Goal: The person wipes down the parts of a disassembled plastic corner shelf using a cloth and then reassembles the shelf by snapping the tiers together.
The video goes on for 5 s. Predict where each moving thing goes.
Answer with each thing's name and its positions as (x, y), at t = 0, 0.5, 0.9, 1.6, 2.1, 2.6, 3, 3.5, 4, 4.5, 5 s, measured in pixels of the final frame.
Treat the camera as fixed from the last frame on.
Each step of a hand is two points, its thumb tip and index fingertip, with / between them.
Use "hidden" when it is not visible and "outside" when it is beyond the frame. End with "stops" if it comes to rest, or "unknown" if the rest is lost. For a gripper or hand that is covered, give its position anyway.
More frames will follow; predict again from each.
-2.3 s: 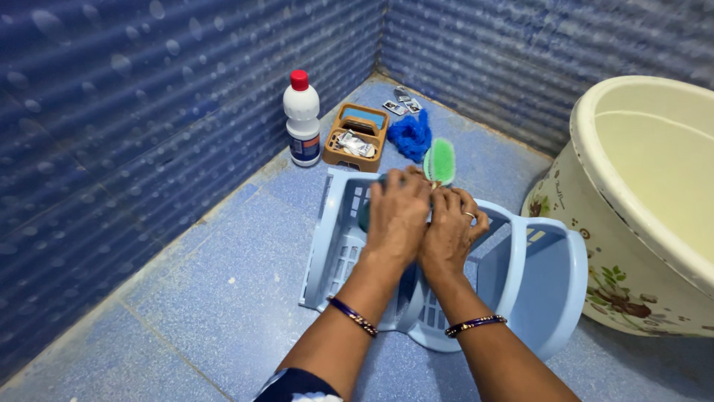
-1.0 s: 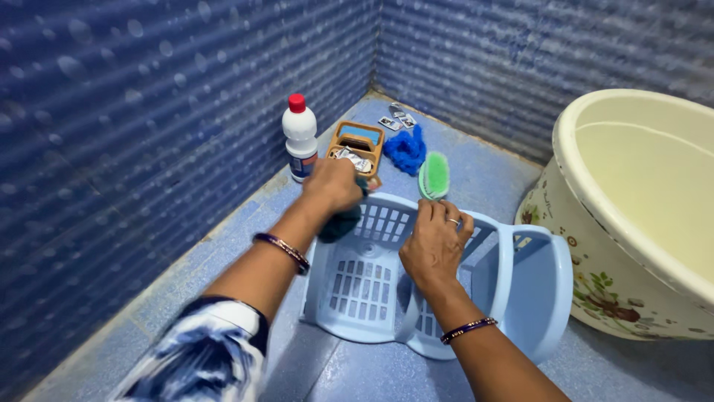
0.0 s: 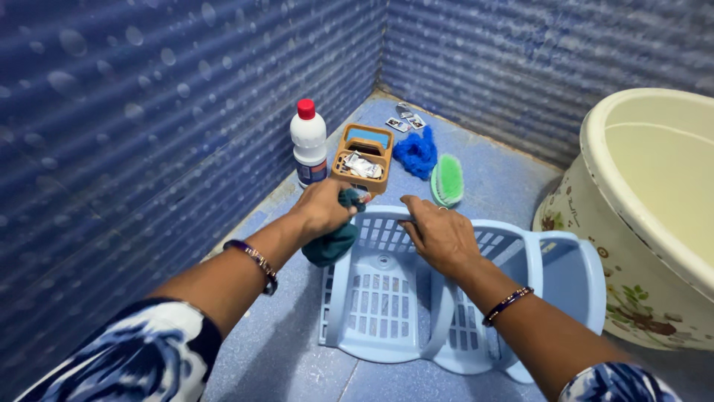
light blue plastic corner shelf: (448, 290) (444, 293) (446, 296) (443, 296) (443, 297) (445, 295) (442, 296) (444, 295) (443, 295) (440, 298) (415, 303)
dark green cloth: (331, 240) (334, 229) (344, 231) (336, 232) (313, 254) (301, 276) (318, 248) (304, 259) (297, 274) (295, 243) (288, 213)
left hand: (358, 208)/(354, 201) (345, 196)/(344, 185) (351, 200)/(340, 187) (357, 199)/(343, 184) (340, 227)/(339, 225) (337, 260)/(333, 251) (348, 226)/(344, 219) (339, 241)/(334, 236) (334, 258)/(331, 250) (327, 221)/(325, 190) (349, 188)/(349, 183)
right hand: (402, 222)/(406, 201) (405, 216)/(417, 210) (407, 212)/(421, 208) (410, 210)/(423, 207) (409, 210)/(422, 206) (406, 209)/(418, 205) (406, 211)/(419, 207) (404, 210)/(416, 204) (402, 210)/(413, 206) (384, 211)/(394, 184) (381, 212)/(385, 199)

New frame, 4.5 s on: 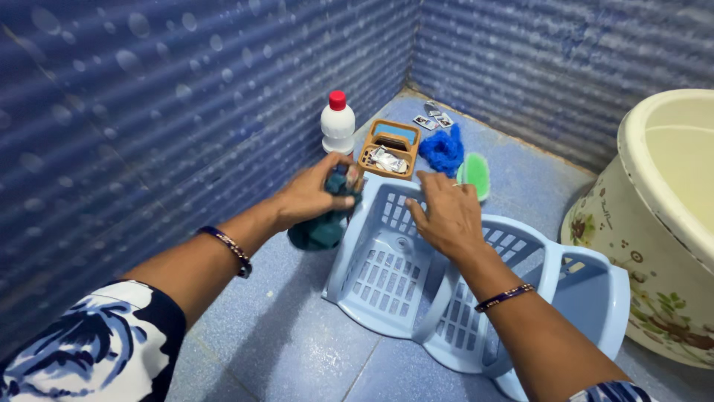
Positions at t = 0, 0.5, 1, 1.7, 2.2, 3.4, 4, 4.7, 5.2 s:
light blue plastic corner shelf: (460, 290) (434, 294) (422, 308) (423, 317) (416, 319) (432, 291) (433, 292) (426, 289) (424, 287)
dark green cloth: (320, 227) (315, 198) (333, 204) (358, 213) (358, 213) (338, 234) (340, 227) (350, 214) (353, 210)
left hand: (352, 207)/(351, 178) (375, 177)/(375, 172) (431, 192)/(432, 184) (417, 173)/(412, 172) (415, 188)/(420, 185) (356, 205)/(367, 200) (361, 205)/(369, 184) (357, 176)/(374, 171) (358, 169)/(371, 165)
right hand: (408, 201)/(419, 175) (405, 202)/(410, 190) (419, 212)/(429, 209) (420, 220)/(424, 209) (419, 220)/(424, 209) (389, 203)/(397, 193) (389, 202)/(395, 187) (380, 194)/(388, 183) (381, 193)/(390, 183)

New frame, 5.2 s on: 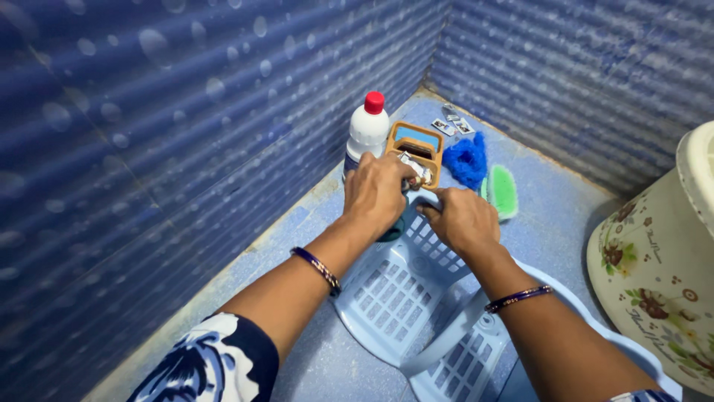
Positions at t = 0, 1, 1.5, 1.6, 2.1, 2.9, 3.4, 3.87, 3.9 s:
light blue plastic corner shelf: (469, 322) (466, 316) (466, 318) (464, 318) (464, 319) (467, 318) (469, 318) (490, 316) (492, 317)
dark green cloth: (392, 231) (363, 244) (352, 262) (354, 256) (353, 264) (352, 275) (367, 255) (389, 261) (392, 261)
left hand: (400, 185)/(415, 181) (372, 217)/(398, 209) (356, 239)/(389, 227) (359, 239)/(388, 227) (361, 236)/(387, 230) (362, 253)/(385, 245) (381, 252)/(393, 222) (403, 243)/(406, 215) (405, 240)/(408, 213)
right hand: (420, 212)/(428, 201) (417, 210)/(428, 196) (418, 209)/(429, 195) (419, 209)/(427, 195) (417, 210)/(430, 198) (417, 211)/(431, 200) (416, 212)/(430, 194) (439, 232)/(446, 185) (442, 234)/(449, 183)

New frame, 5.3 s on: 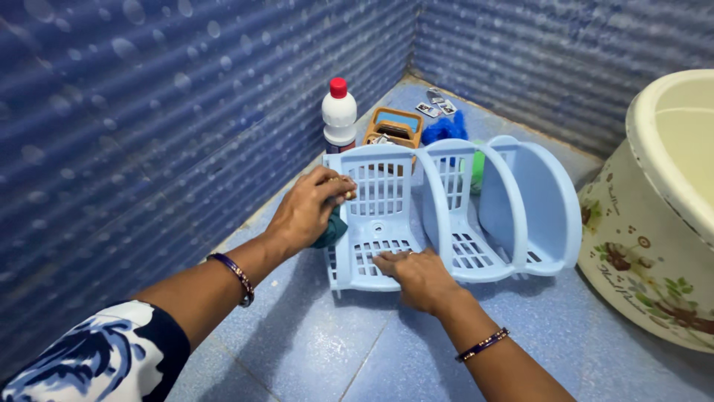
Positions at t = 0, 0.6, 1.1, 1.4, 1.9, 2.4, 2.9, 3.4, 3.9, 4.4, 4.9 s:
light blue plastic corner shelf: (452, 214) (449, 212) (448, 210) (450, 206) (459, 218) (477, 212) (473, 212) (475, 213) (477, 217) (481, 216) (503, 177)
dark green cloth: (331, 229) (330, 223) (322, 234) (326, 245) (323, 242) (328, 247) (326, 248) (324, 241) (323, 234) (330, 221) hidden
left hand: (342, 198)/(353, 187) (341, 192)/(349, 186) (333, 210)/(344, 200) (339, 222)/(351, 214) (344, 212)/(357, 201) (343, 221)/(358, 210) (341, 225)/(362, 219) (348, 271)/(364, 265) (340, 281)/(351, 277) (347, 267)/(356, 265) (365, 247)/(372, 246)
right hand: (412, 283)/(376, 258) (402, 265)/(372, 251) (403, 262)/(369, 247) (406, 261)/(369, 248) (403, 269)/(371, 247) (439, 228)/(471, 178) (440, 222)/(461, 172) (444, 221)/(459, 174) (448, 222)/(464, 174) (449, 225)/(470, 175) (459, 200)/(470, 136)

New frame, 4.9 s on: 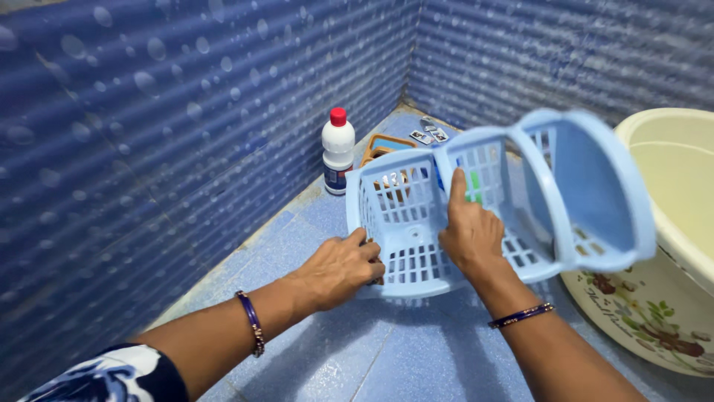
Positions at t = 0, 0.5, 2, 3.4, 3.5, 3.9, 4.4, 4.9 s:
light blue plastic corner shelf: (496, 207) (492, 185) (462, 169) (428, 211) (423, 219) (404, 278) (396, 277) (395, 274)
dark green cloth: hidden hidden (403, 246) (435, 289) (429, 284) (420, 261) (404, 283) (409, 265)
left hand: (366, 274)/(373, 273) (372, 286)/(379, 282) (393, 205)/(403, 210) (456, 256)/(451, 245) (451, 251)/(444, 241) (467, 208)/(458, 209) (429, 239)/(439, 233) (439, 230)/(449, 223)
right hand: (455, 228)/(465, 167) (437, 222)/(435, 159) (473, 244)/(467, 220) (476, 213)/(464, 219) (465, 216)/(464, 214) (452, 217)/(439, 225) (432, 270)/(444, 220) (432, 278)/(436, 226)

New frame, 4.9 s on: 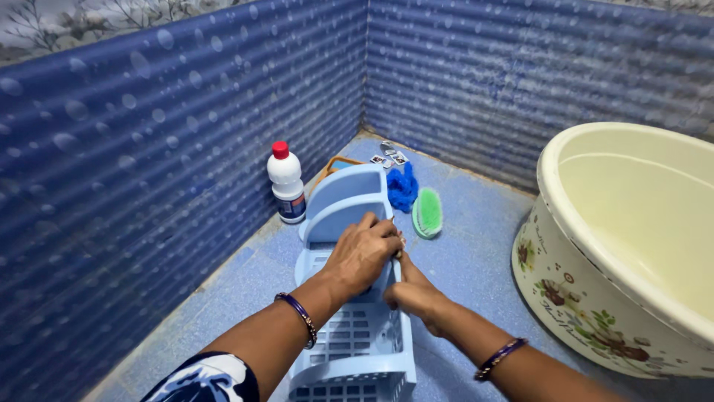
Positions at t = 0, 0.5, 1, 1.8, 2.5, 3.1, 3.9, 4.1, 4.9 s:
light blue plastic corner shelf: (355, 299) (357, 294) (356, 293) (354, 295) (352, 268) (362, 280) (407, 206) (411, 192) (406, 203)
dark green cloth: (364, 290) (360, 281) (367, 275) (371, 278) (379, 328) (336, 288) (340, 213) (343, 214) (368, 237)
left hand: (391, 252)/(400, 245) (390, 246)/(398, 245) (378, 256)/(395, 250) (388, 249)/(399, 245) (397, 298)/(408, 287) (361, 260)/(364, 242) (342, 168)/(333, 157) (340, 167)/(329, 170) (347, 202)/(339, 210)
right hand: (390, 300)/(393, 248) (391, 286)/(384, 262) (393, 291)/(387, 248) (392, 292)/(394, 254) (419, 226)/(380, 243) (394, 281)/(384, 238) (524, 116)/(478, 145) (530, 96)/(482, 115) (528, 120)/(456, 135)

